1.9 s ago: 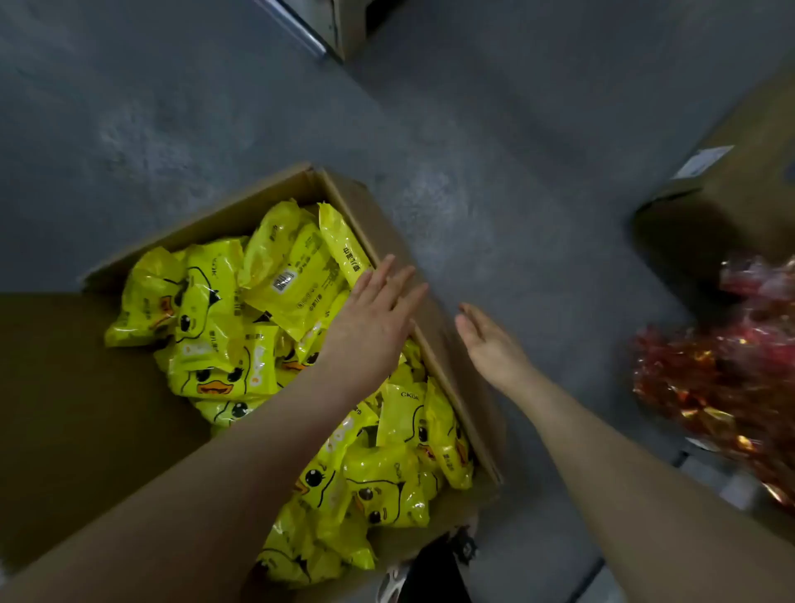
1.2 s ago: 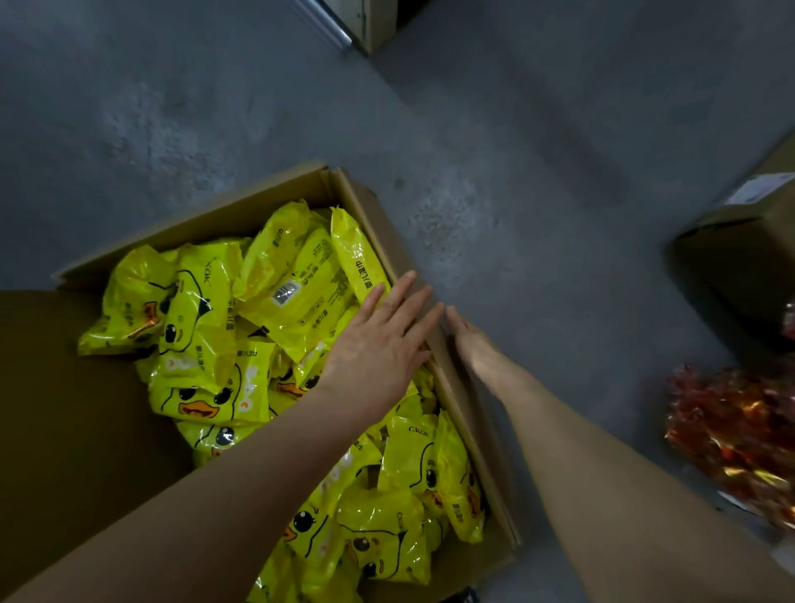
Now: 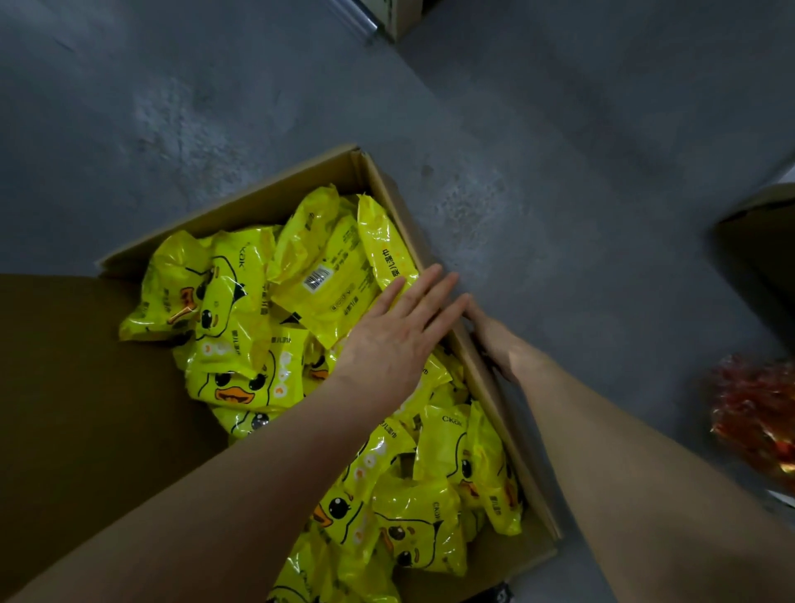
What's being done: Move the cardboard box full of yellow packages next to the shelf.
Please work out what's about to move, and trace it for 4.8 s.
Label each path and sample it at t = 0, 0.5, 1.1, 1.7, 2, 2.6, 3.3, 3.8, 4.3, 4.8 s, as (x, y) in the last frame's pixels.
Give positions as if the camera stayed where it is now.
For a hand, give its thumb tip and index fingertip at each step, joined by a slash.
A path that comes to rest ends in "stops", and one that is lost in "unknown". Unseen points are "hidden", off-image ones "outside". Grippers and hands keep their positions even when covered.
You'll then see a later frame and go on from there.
open cardboard box of yellow packages: (329, 392) (309, 425) (102, 571) (141, 524) (136, 529) hidden hidden hidden hidden hidden
left hand: (415, 340)/(466, 283) (418, 375)/(454, 292) outside (81, 591)/(79, 478) outside/(43, 490) outside unknown
right hand: (464, 293)/(445, 318) (582, 286)/(596, 299) (477, 412)/(401, 318) (487, 396)/(467, 349) (485, 408)/(449, 385) (436, 534)/(358, 511) unknown

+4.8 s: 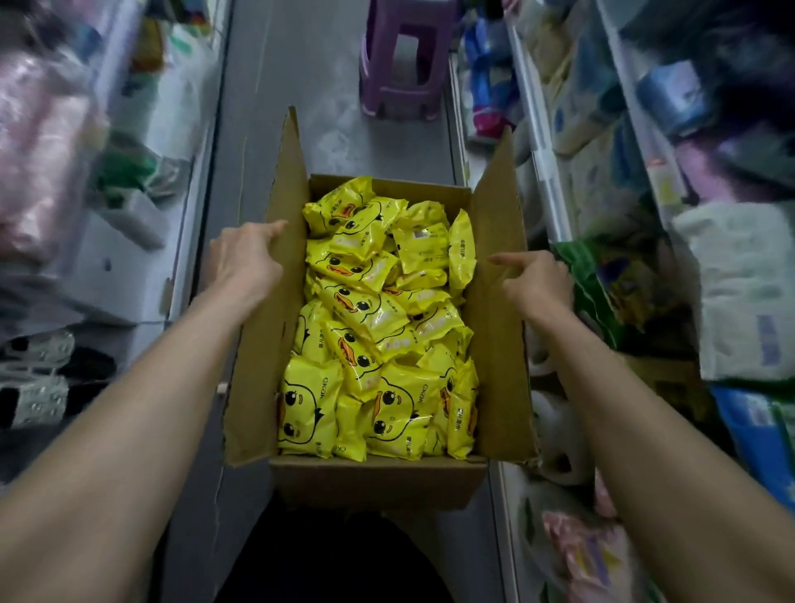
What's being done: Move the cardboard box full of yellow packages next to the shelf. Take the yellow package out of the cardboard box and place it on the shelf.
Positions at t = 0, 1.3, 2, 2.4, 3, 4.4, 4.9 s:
open cardboard box of yellow packages: (383, 336) outside outside outside outside outside outside
yellow duck package: (366, 313) (366, 313) (366, 313) (366, 313) (366, 313) (366, 313) outside
yellow duck package: (352, 266) (352, 266) (352, 266) (352, 266) (352, 266) (352, 266) outside
left hand: (253, 260)/(277, 210) outside outside outside outside outside outside
right hand: (511, 284)/(491, 250) outside outside outside outside outside outside

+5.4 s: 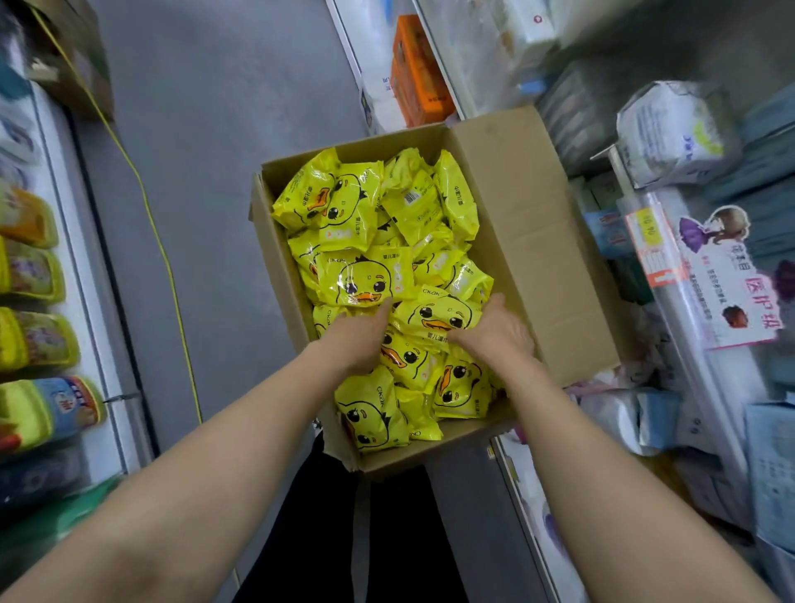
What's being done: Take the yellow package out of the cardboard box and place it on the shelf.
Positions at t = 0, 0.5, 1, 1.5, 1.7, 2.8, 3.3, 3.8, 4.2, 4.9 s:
yellow duck package: (437, 315) (416, 317) (452, 318) (457, 314) (451, 327) hidden hidden hidden hidden hidden
yellow duck package: (364, 276) (375, 274) (380, 283) (388, 303) (395, 299) outside hidden outside outside outside
left hand: (363, 343)/(388, 296) (344, 285)/(358, 254) (351, 287)/(367, 270) (396, 315)/(364, 285) (401, 322)/(387, 277) unknown
right hand: (444, 333)/(492, 304) (415, 332)/(449, 302) (462, 304)/(487, 290) (449, 322)/(480, 291) (448, 333)/(473, 298) unknown

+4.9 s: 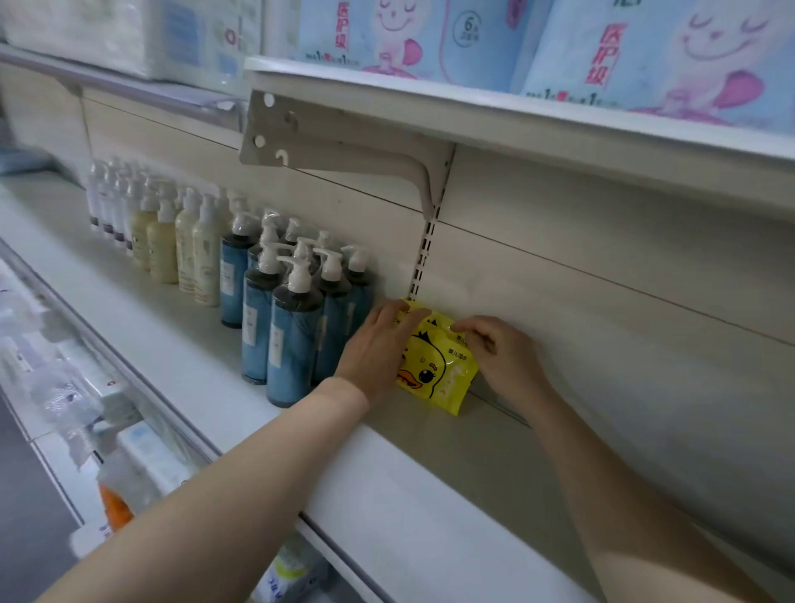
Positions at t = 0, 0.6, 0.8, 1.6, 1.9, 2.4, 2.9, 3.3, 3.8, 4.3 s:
yellow duck package: (431, 364) (417, 361) (424, 348) (433, 337) stops
left hand: (399, 352)/(424, 305) (381, 381)/(389, 327) (333, 421)/(344, 359) outside outside outside outside outside outside outside
right hand: (471, 335)/(452, 330) (445, 361)/(415, 346) (408, 414)/(377, 392) outside outside outside outside outside outside outside

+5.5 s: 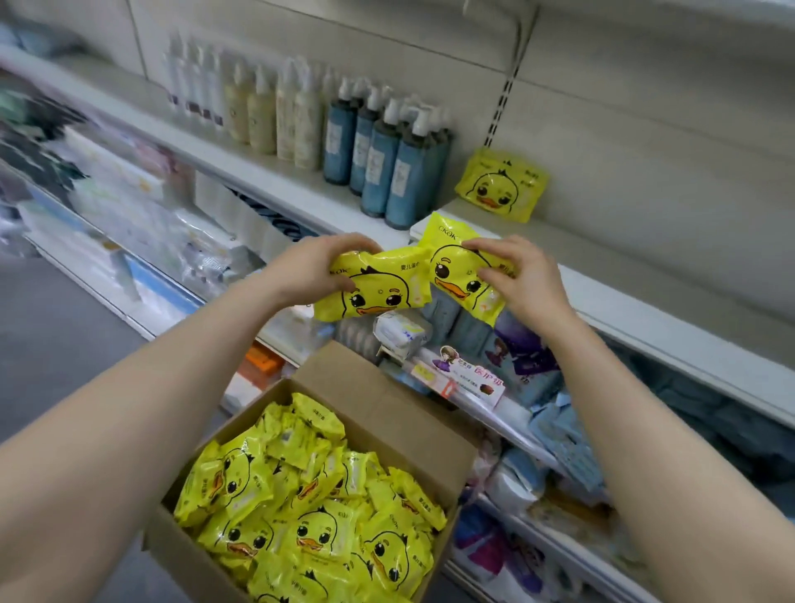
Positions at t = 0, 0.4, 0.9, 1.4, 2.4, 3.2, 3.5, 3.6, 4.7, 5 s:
yellow duck package: (465, 267) (516, 196) (496, 196) (512, 184) (496, 179) stops
yellow duck package: (374, 283) (431, 212) (465, 207) (490, 208) (487, 197) stops
yellow duck package: (389, 557) (389, 557) (389, 557) (389, 557) (389, 557) (389, 557) (389, 557) (389, 557) (380, 539) (378, 552)
yellow duck package: hidden hidden hidden hidden hidden (306, 438) (306, 438) (306, 438) (306, 438) (329, 471)
left hand: (353, 287)/(377, 248) (411, 209)/(436, 176) (451, 200)/(475, 176) (471, 192)/(497, 174) (430, 243)/(448, 211) (325, 398)/(348, 376) (321, 455)/(350, 433) (319, 465)/(351, 449) (334, 489)/(356, 453) (323, 497)/(359, 501)
right hand: (477, 273)/(464, 244) (531, 200)/(517, 170) (515, 194)/(501, 175) (538, 176)/(525, 163) (486, 244)/(476, 220) (381, 424)/(383, 392) (380, 485)/(398, 457) (379, 498)/(397, 475) (366, 537)/(395, 509) (367, 568)/(400, 525)

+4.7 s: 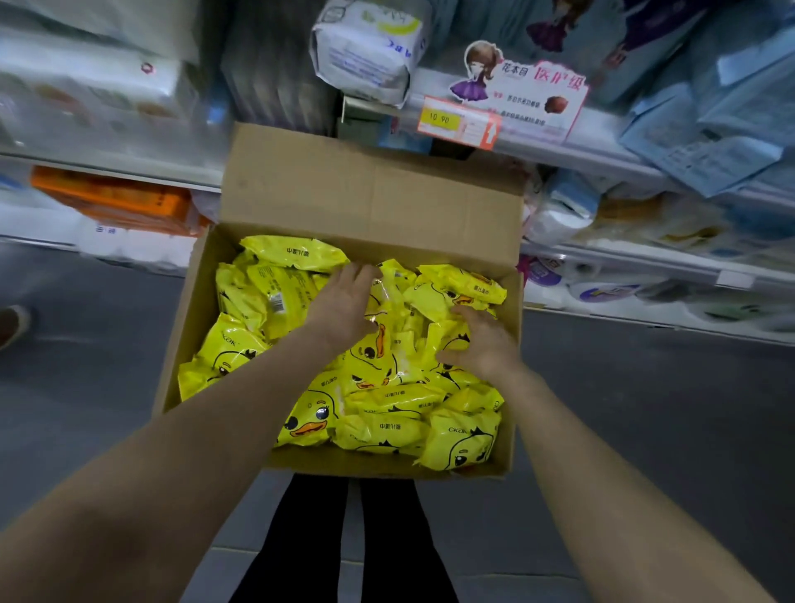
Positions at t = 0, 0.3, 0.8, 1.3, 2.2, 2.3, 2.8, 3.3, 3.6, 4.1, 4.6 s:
yellow duck package: (450, 346) (449, 353) (487, 320) (544, 230) hidden hidden hidden hidden hidden hidden hidden
yellow duck package: (376, 329) (384, 346) (382, 321) (356, 193) hidden hidden hidden hidden hidden hidden hidden
left hand: (377, 329)/(378, 275) (365, 339)/(408, 321) (372, 325)/(381, 305) (356, 174)/(324, 177) unknown
right hand: (439, 357)/(452, 310) (448, 375)/(461, 320) (466, 318)/(501, 272) (536, 200)/(578, 148) unknown

